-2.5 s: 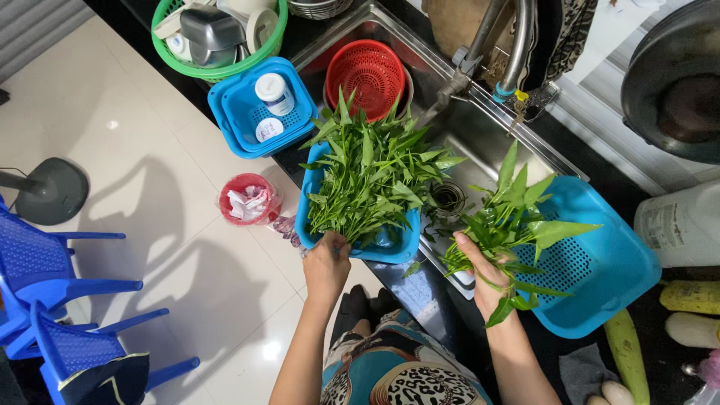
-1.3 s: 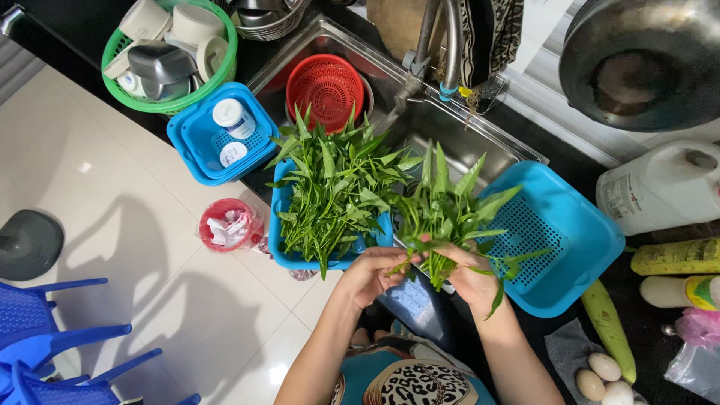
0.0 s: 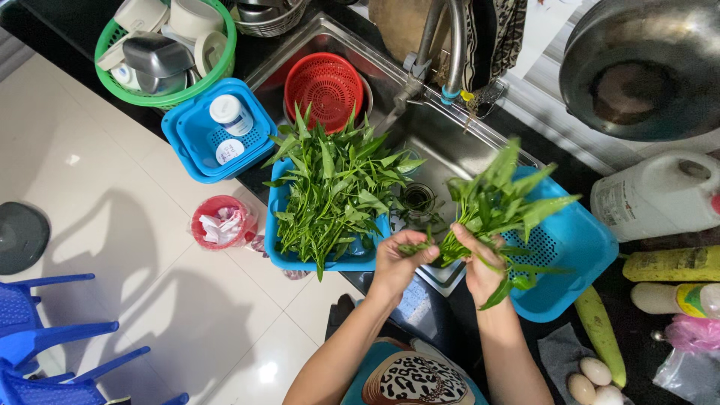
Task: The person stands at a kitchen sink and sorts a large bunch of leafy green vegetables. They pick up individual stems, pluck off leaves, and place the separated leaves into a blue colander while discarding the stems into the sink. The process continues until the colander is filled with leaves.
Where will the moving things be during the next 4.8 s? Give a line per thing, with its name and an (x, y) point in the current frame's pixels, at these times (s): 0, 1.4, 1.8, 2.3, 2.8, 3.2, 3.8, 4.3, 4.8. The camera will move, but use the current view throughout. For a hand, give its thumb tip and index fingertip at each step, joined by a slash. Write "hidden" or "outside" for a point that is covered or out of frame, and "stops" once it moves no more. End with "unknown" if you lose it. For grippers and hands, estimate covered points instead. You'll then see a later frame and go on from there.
bunch of leafy green stems: (491, 214) (497, 220) (513, 228) (435, 223) (422, 215) (433, 199) (439, 205) (428, 199) (460, 204)
left hand: (436, 249)/(429, 240) (445, 257)/(443, 260) (364, 243)/(366, 232) (298, 248)/(292, 236) (338, 241)/(340, 227) (385, 244)/(390, 232) (363, 230)/(371, 226) (351, 234)/(357, 235) (405, 249)/(400, 236)
right hand: (456, 228)/(463, 223) (461, 236)/(463, 233) (473, 239)/(481, 231) (399, 253)/(397, 252) (395, 248)/(394, 235) (408, 221)/(406, 214) (418, 224)/(413, 214) (397, 222)/(401, 223) (442, 231)/(436, 216)

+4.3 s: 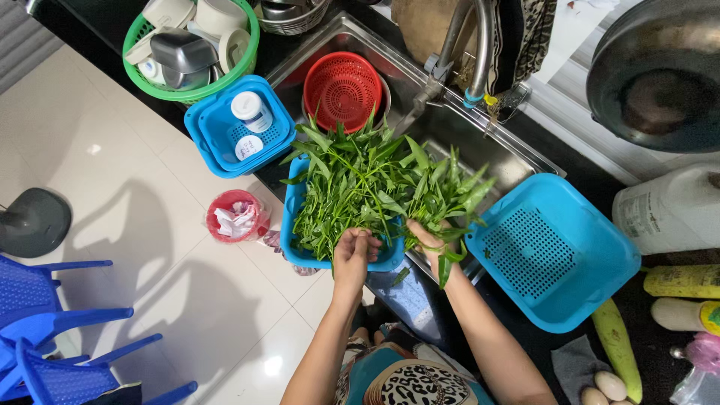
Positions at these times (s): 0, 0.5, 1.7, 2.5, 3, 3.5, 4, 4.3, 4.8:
bunch of leafy green stems: (442, 200) (475, 207) (503, 210) (507, 211) (505, 213) (487, 207) (485, 198) (502, 208) (542, 213)
left hand: (364, 232)/(369, 234) (417, 250)/(413, 236) (432, 238)/(426, 243) (456, 231)/(460, 219) (449, 228)/(430, 210) (412, 253)/(403, 250) (441, 268)/(439, 260) (436, 243)/(442, 241) (459, 237)/(453, 240)
right hand: (409, 222)/(413, 224) (455, 233)/(449, 218) (469, 229)/(476, 217) (474, 244)/(477, 231) (476, 243)/(481, 227) (459, 239)/(457, 226) (455, 229)/(460, 220) (469, 232)/(474, 221) (508, 224)/(517, 215)

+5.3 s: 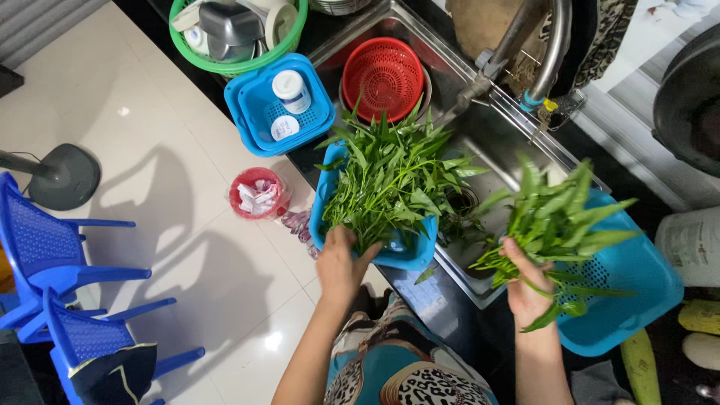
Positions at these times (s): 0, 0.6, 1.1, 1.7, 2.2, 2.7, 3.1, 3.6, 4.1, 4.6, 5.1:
bunch of leafy green stems: (548, 227) (456, 221) (506, 239) (506, 198) (579, 215) (602, 231) (643, 235) (550, 230) (527, 222) (464, 192) (515, 198)
left hand: (377, 245)/(354, 240) (410, 259)/(410, 251) (364, 206)/(362, 204) (424, 250)/(439, 237) (481, 264)/(484, 257) (491, 255)/(486, 215) (493, 250)/(483, 226) (366, 233)/(357, 228) (397, 237)/(398, 228) (432, 268)/(435, 250) (428, 238)/(438, 239)
right hand: (510, 243)/(520, 231) (424, 250)/(431, 237) (469, 255)/(481, 243) (481, 214)/(483, 202) (536, 230)/(552, 217) (549, 237)/(569, 228) (592, 231)/(600, 228) (504, 242)/(526, 222) (487, 240)/(494, 228) (426, 221)/(429, 208) (475, 219)/(485, 207)

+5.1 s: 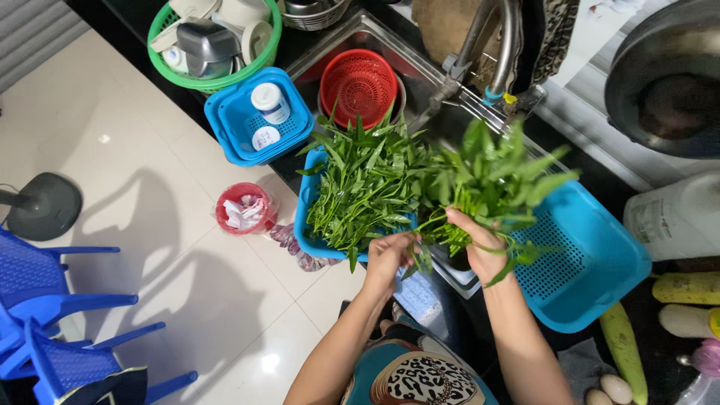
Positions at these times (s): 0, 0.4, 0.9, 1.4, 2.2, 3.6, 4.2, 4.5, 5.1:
bunch of leafy green stems: (486, 191) (541, 207) (540, 218) (565, 231) (509, 221) (540, 221) (502, 218) (493, 210) (545, 232)
left hand: (409, 237)/(419, 238) (445, 218)/(451, 235) (458, 239)/(451, 237) (434, 249)/(437, 225) (319, 228)/(317, 216) (338, 221)/(325, 217) (350, 222)/(345, 214) (433, 254)/(440, 244) (455, 233)/(459, 235)
right hand: (451, 215)/(459, 202) (500, 229)/(506, 219) (501, 224)/(510, 219) (526, 235)/(544, 222) (473, 243)/(477, 231) (494, 240)/(508, 220) (468, 242)/(470, 222) (462, 231)/(463, 218) (508, 242)/(523, 230)

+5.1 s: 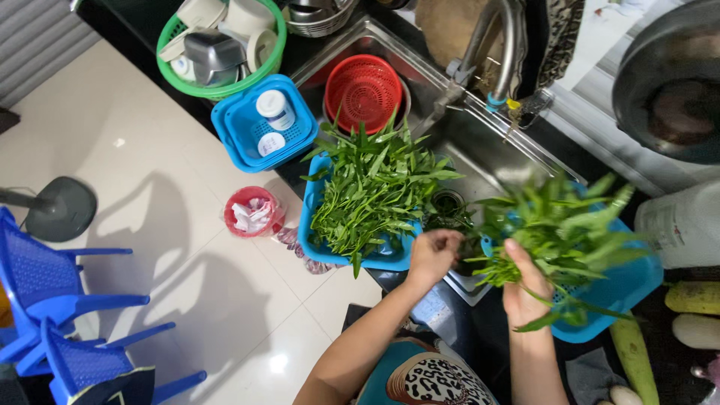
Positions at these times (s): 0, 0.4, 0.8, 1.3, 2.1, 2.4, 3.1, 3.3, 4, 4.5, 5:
bunch of leafy green stems: (549, 236) (557, 240) (511, 222) (463, 207) (466, 206) (507, 218) (521, 218) (541, 228) (508, 225) (479, 207) (468, 200)
left hand: (458, 237)/(462, 239) (347, 211)/(343, 210) (330, 216)/(325, 213) (360, 228)/(357, 225) (408, 248)/(412, 253) (421, 228)/(423, 234) (454, 244)/(459, 241) (459, 230)/(464, 228) (358, 211)/(352, 203) (375, 227)/(378, 214) (384, 221)/(386, 217)
right hand: (511, 246)/(527, 234) (511, 247)/(529, 233) (469, 250)/(483, 227) (424, 225)/(418, 220) (431, 239)/(424, 230) (461, 237)/(460, 228) (477, 239)/(489, 226) (498, 241)/(508, 227) (465, 247)/(470, 233) (446, 235)/(436, 226) (434, 220)/(428, 213)

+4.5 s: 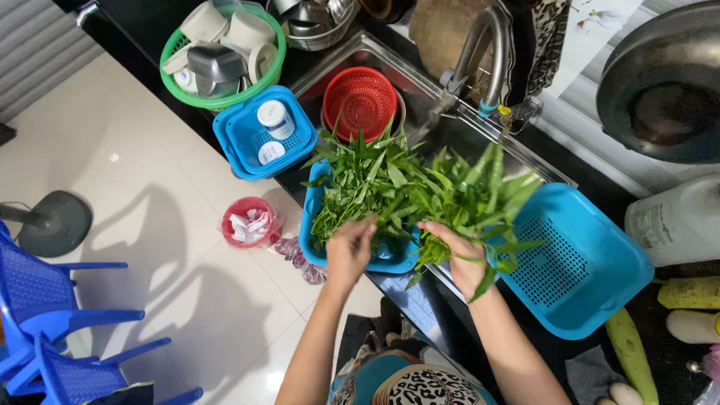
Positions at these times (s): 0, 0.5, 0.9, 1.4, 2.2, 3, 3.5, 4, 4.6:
bunch of leafy green stems: (472, 208) (461, 201) (470, 205) (460, 210) (513, 218) (502, 221) (470, 203) (445, 193) (469, 212)
left hand: (372, 228)/(374, 215) (381, 223)/(382, 218) (387, 227)/(387, 215) (380, 213)/(386, 216) (433, 237)/(423, 217) (367, 232)/(360, 228) (369, 230)/(371, 226) (386, 246)/(387, 241) (371, 218)/(367, 217)
right hand: (440, 236)/(431, 227) (428, 221)/(423, 215) (437, 222)/(430, 217) (430, 229)/(423, 222) (483, 236)/(477, 229) (470, 242)/(463, 238) (451, 227)/(440, 223) (418, 217)/(407, 208) (444, 232)/(438, 223)

